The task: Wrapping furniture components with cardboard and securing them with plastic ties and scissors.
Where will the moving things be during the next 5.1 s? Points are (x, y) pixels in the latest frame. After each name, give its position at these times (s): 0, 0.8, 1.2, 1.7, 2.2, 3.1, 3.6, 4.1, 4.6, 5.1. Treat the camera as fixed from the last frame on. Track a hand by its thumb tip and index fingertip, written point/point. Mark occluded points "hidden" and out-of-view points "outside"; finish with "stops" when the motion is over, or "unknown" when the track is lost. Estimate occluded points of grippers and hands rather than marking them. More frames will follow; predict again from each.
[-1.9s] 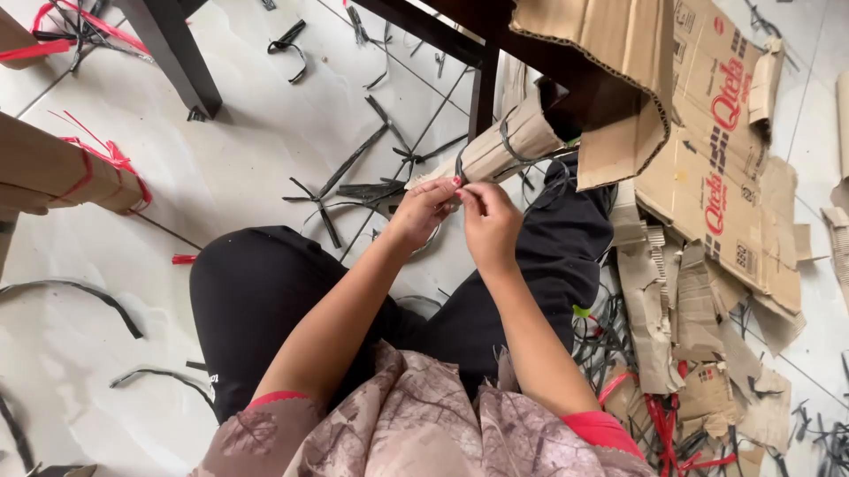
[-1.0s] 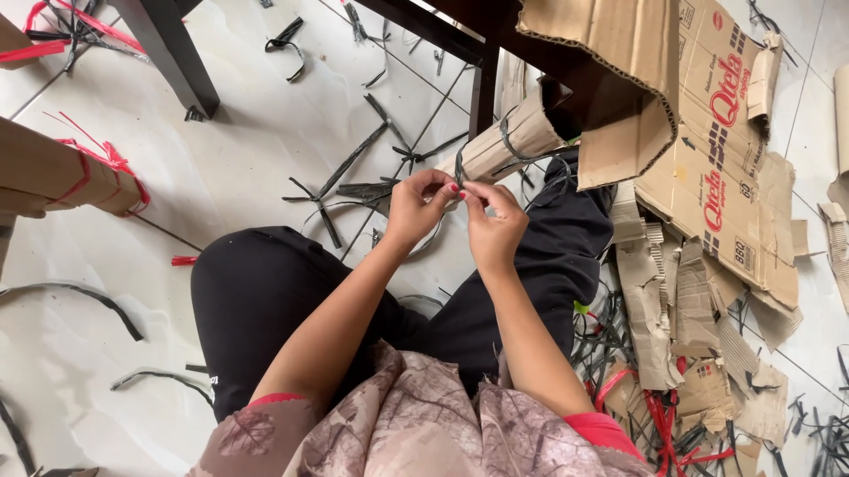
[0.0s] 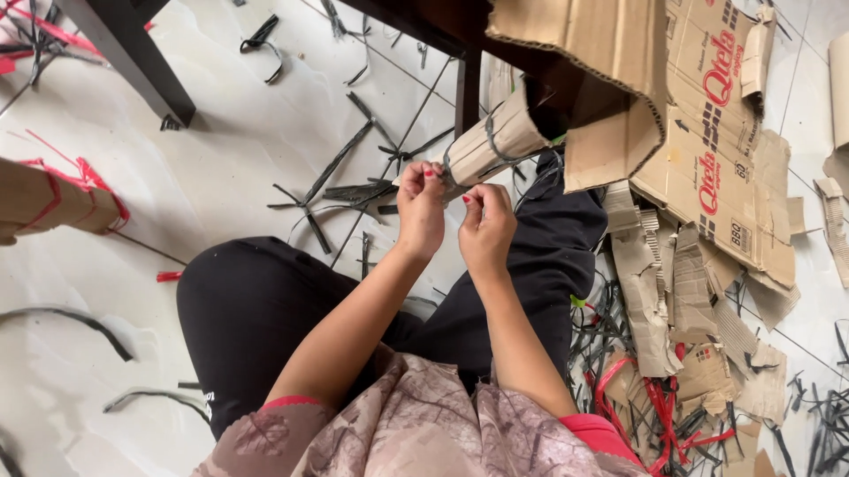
black plastic tie: (451, 178) (458, 181) (429, 149) (407, 236) (411, 212) (411, 224) (416, 239) (412, 236) (395, 240) (414, 216)
left hand: (431, 168)/(434, 173) (451, 175)/(440, 165) (411, 167)/(410, 161) (411, 254)/(410, 250) (412, 244)/(413, 234) (415, 243)/(412, 234) (410, 240)/(407, 233) (406, 242)/(406, 231) (383, 216)/(387, 221) (385, 212)/(401, 204)
right hand: (465, 189)/(468, 196) (480, 185)/(478, 192) (480, 188)/(479, 189) (425, 240)/(426, 226) (408, 268)/(410, 267) (426, 234)/(422, 240) (414, 235)/(414, 235) (416, 234)/(417, 232) (398, 249)/(400, 243) (426, 216)/(427, 219)

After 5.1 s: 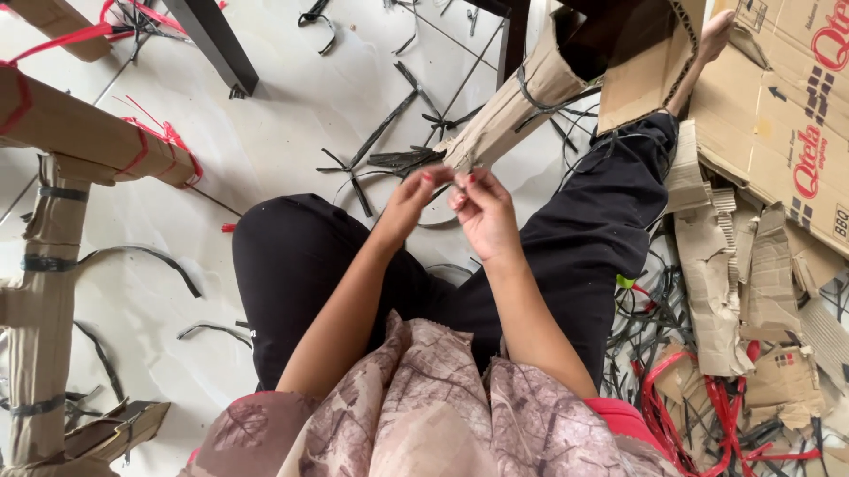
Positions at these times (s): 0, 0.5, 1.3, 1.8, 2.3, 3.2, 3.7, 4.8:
black plastic tie: (459, 175) (406, 139) (449, 147) (443, 150) (472, 169) (526, 177) (507, 184) (473, 177)
left hand: (430, 170)/(448, 165) (421, 167)/(420, 157) (446, 193)/(450, 197) (351, 146)/(352, 151) (370, 156)/(376, 161) (485, 88)/(489, 95) (482, 96)/(457, 94) (468, 149)/(469, 112)
right hand: (470, 174)/(471, 177) (437, 208)/(436, 208) (442, 205)/(448, 203) (534, 177)/(538, 187) (548, 207)/(556, 197) (550, 90)/(543, 104) (536, 97)/(528, 104) (481, 141)/(505, 130)

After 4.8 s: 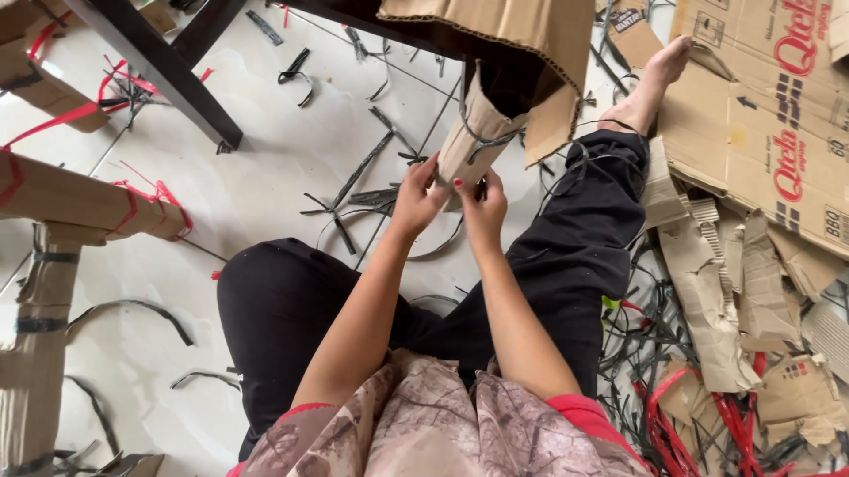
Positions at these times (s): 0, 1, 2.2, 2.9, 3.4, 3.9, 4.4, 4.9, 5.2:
black plastic tie: (451, 212) (480, 220) (465, 206) (461, 194) (450, 201) (457, 203) (461, 190) (453, 187) (454, 178)
left hand: (443, 187)/(441, 153) (472, 194)/(460, 169) (440, 204)/(437, 213) (471, 209)/(475, 218) (466, 237)/(467, 241) (447, 200)/(452, 194) (450, 193)/(454, 180) (434, 180)/(431, 182) (418, 169)/(424, 173)
right hand: (454, 179)/(477, 166) (449, 182)/(466, 156) (443, 183)/(461, 159) (485, 204)/(485, 192) (456, 206)/(457, 208) (451, 214)/(460, 212) (466, 195)/(461, 195) (469, 202)/(464, 197) (486, 193)/(480, 191)

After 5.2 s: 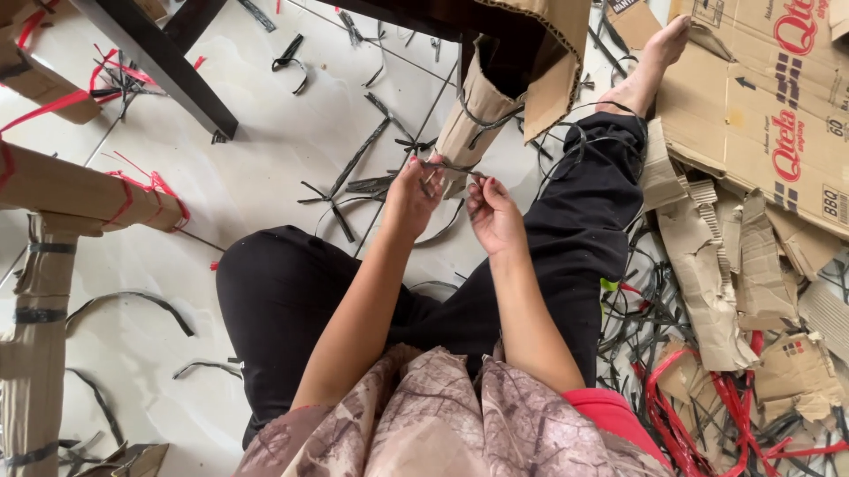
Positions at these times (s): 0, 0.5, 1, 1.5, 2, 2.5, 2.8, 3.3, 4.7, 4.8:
black plastic tie: (452, 166) (453, 167) (458, 163) (462, 172) (466, 175) (457, 179) (462, 187) (463, 176) (454, 164) (454, 164)
left hand: (416, 157)/(422, 161) (396, 141)/(408, 156) (434, 162)/(439, 165) (457, 172)/(452, 179) (456, 170)/(444, 183) (446, 186)/(446, 190) (455, 195)/(454, 184) (451, 185)/(451, 188) (398, 156)/(399, 162) (395, 153)/(395, 159)
right hand: (485, 180)/(480, 178) (503, 158)/(502, 173) (476, 169)/(476, 177) (463, 177)/(465, 192) (475, 176)/(487, 192) (456, 192)/(455, 194) (452, 210)/(460, 197) (456, 193)/(461, 188) (486, 167)/(489, 173) (485, 163)/(487, 170)

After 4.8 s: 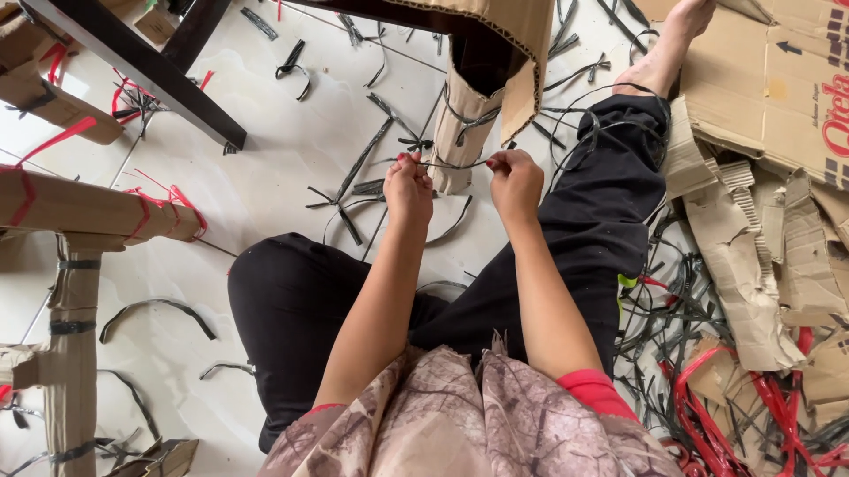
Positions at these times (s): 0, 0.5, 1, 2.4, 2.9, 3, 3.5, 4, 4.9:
black plastic tie: (454, 164) (455, 177) (459, 165) (459, 165) (459, 165) (431, 145) (437, 140) (446, 161) (459, 166)
pink-handled scissors: hidden hidden hidden hidden hidden hidden outside (583, 222) (521, 255)
left hand: (399, 153)/(400, 159) (394, 201)/(392, 208) (450, 254)/(452, 244) (433, 254)/(431, 242) (431, 150)/(415, 125) (427, 143)/(425, 131) (400, 151)/(407, 147) (456, 165)/(434, 165) (452, 190)/(447, 177)
right hand: (492, 157)/(494, 165) (498, 212)/(496, 211) (635, 265)/(645, 256) unknown

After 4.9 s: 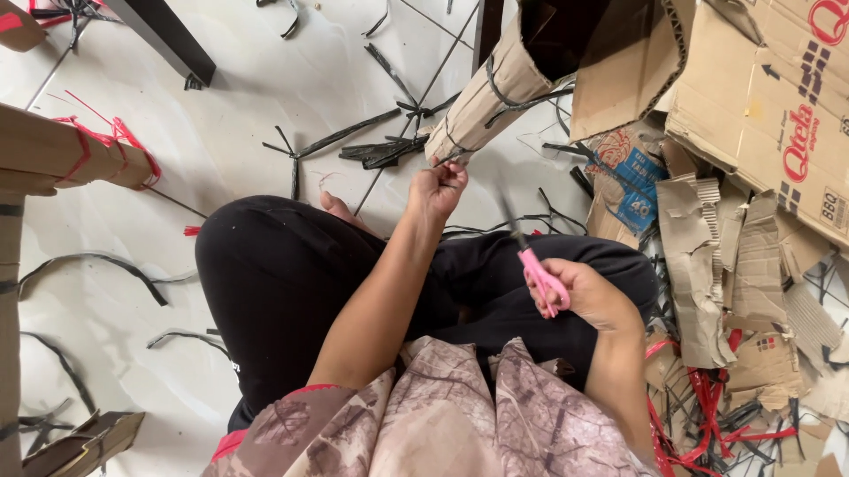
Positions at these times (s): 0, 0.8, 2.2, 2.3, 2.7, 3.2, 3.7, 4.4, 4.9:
black plastic tie: (454, 146) (451, 143) hidden hidden (487, 124) stops
dark wooden chair with cardboard cover: (491, 11) (491, 11) (491, 11) (491, 11) (491, 11) (491, 11) outside outside outside
tied cardboard leg wrap: (488, 102) (488, 102) (488, 102) (488, 102) (488, 102) (488, 102) (488, 102) outside outside
pink-handled scissors: (527, 254) (501, 212) hidden hidden (559, 177) stops
long folded cardboard sleeve: hidden hidden hidden hidden (602, 51) (754, 72) (729, 173) outside (567, 281)
left hand: (442, 169)/(438, 155) (424, 167)/(416, 158) (458, 189)/(450, 171) (464, 183)/(458, 164) (480, 174)/(480, 159) (349, 58)/(320, 28) outside (396, 7)/outside (482, 211)/(466, 101)
right hand: (538, 291)/(532, 280) (510, 243)/(523, 251) (548, 56)/(565, 49) (557, 77)/(558, 75) (572, 101)/(572, 110) (514, 198)/(553, 143) (535, 93)/(579, 84) outside (495, 214)/(472, 227)

